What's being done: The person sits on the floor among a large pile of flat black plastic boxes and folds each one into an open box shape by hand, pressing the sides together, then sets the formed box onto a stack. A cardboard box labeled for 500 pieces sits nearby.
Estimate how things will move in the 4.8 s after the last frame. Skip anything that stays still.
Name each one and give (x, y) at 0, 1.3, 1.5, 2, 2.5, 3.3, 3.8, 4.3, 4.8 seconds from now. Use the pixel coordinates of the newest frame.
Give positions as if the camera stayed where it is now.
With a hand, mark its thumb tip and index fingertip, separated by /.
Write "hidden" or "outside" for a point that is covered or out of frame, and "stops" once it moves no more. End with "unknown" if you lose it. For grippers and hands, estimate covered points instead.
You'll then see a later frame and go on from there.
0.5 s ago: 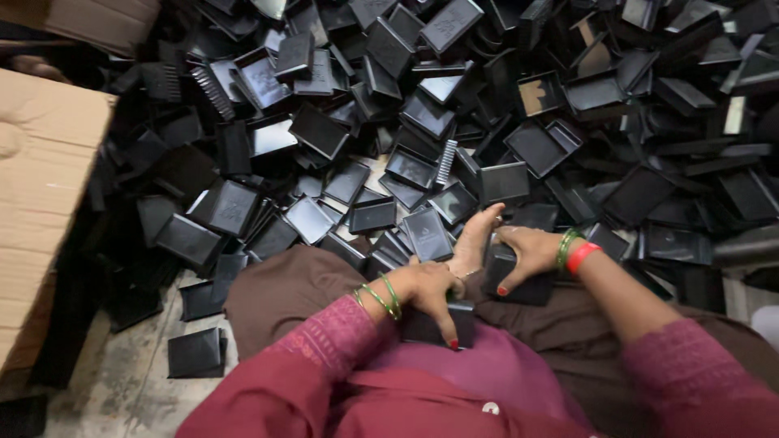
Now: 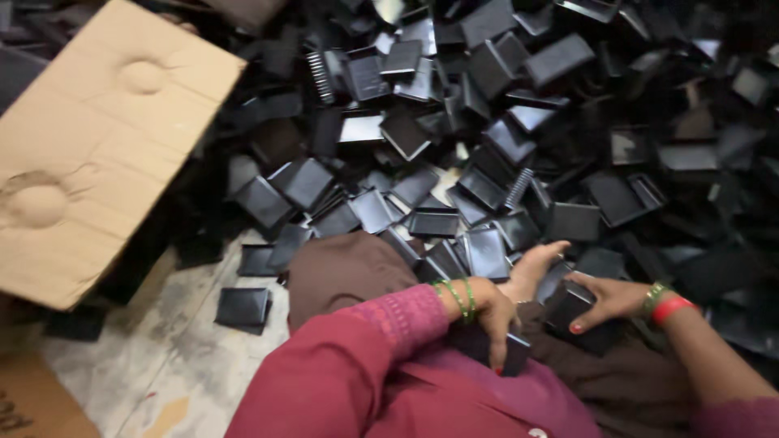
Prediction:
stack of black plastic boxes: (582, 316) (425, 182) (365, 210) (302, 270) hidden hidden hidden hidden hidden
stack of black plastic boxes: hidden hidden hidden hidden hidden (431, 254) (433, 268) (401, 239) (400, 213)
stack of black plastic boxes: hidden hidden hidden hidden hidden (509, 278) (476, 272) (441, 269) (510, 267)
left hand: (492, 370)/(505, 355) (51, 94)/outside (352, 240)/(309, 185) (257, 247)/(275, 235) (293, 143)/(263, 83) (413, 265)/(422, 232) (417, 276)/(419, 257) (402, 258)/(389, 237) (404, 224)/(405, 215)
right hand: (570, 332)/(551, 289) (451, 162)/(430, 159) (384, 188)/(369, 197) (351, 291)/(339, 241) (453, 255)/(457, 232) (495, 259)/(510, 246) (466, 278)/(503, 248) (430, 300)/(445, 264) (494, 267)/(503, 246)

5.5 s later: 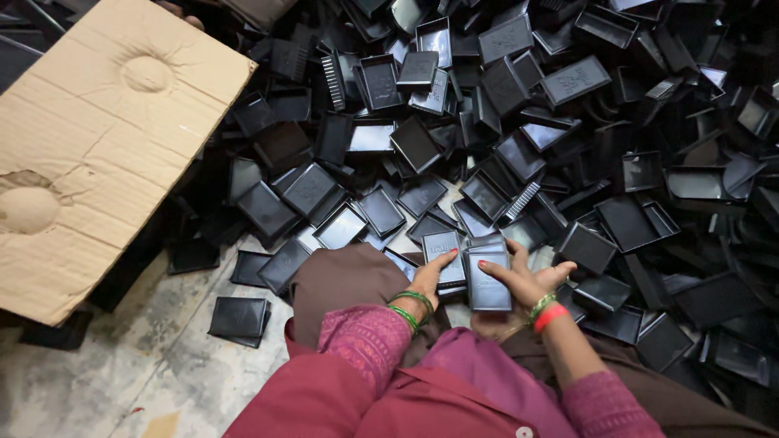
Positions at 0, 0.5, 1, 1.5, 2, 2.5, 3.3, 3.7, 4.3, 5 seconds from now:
stack of black plastic boxes: (443, 259) (441, 258) (452, 261) (446, 253) (426, 262) hidden hidden hidden hidden hidden
bunch of black ribbed plastic boxes: (588, 248) (588, 248) (588, 248) (588, 248) (588, 248) (588, 248) (588, 248) (577, 260) (576, 298) (674, 300)
left hand: (459, 249)/(463, 251) (452, 244)/(457, 249) (459, 248)/(465, 252) (450, 244)/(447, 247) (430, 249)/(429, 239) unknown
right hand: (483, 261)/(497, 240) (475, 254)/(495, 256) (485, 246)/(509, 245) (496, 250)/(504, 235) (485, 268)/(470, 256) (63, 17)/outside (574, 301)/(594, 271) (555, 285)/(579, 240) (565, 348)/(551, 278) (632, 313)/(644, 285)

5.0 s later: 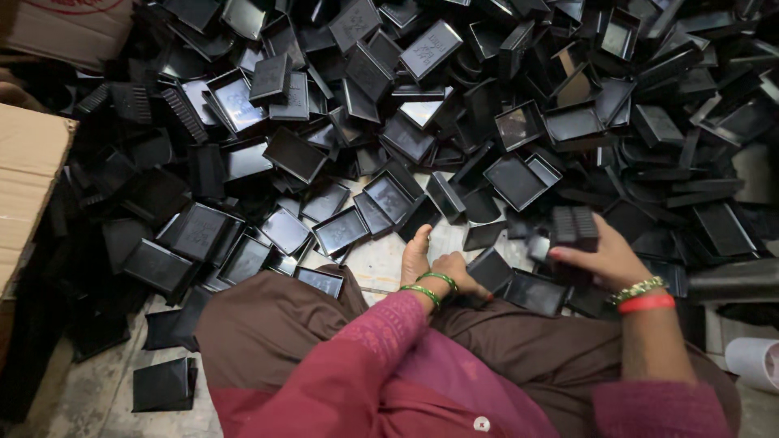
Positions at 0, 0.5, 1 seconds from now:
bunch of black ribbed plastic boxes: (572, 237) (496, 260) (446, 249)
black plastic box: (489, 270) (466, 250) (426, 250)
left hand: (491, 298)/(462, 267) (476, 271)/(447, 248) (436, 251)/(438, 238)
right hand: (553, 254)/(561, 223) (511, 235)/(498, 239) (462, 260)/(452, 246)

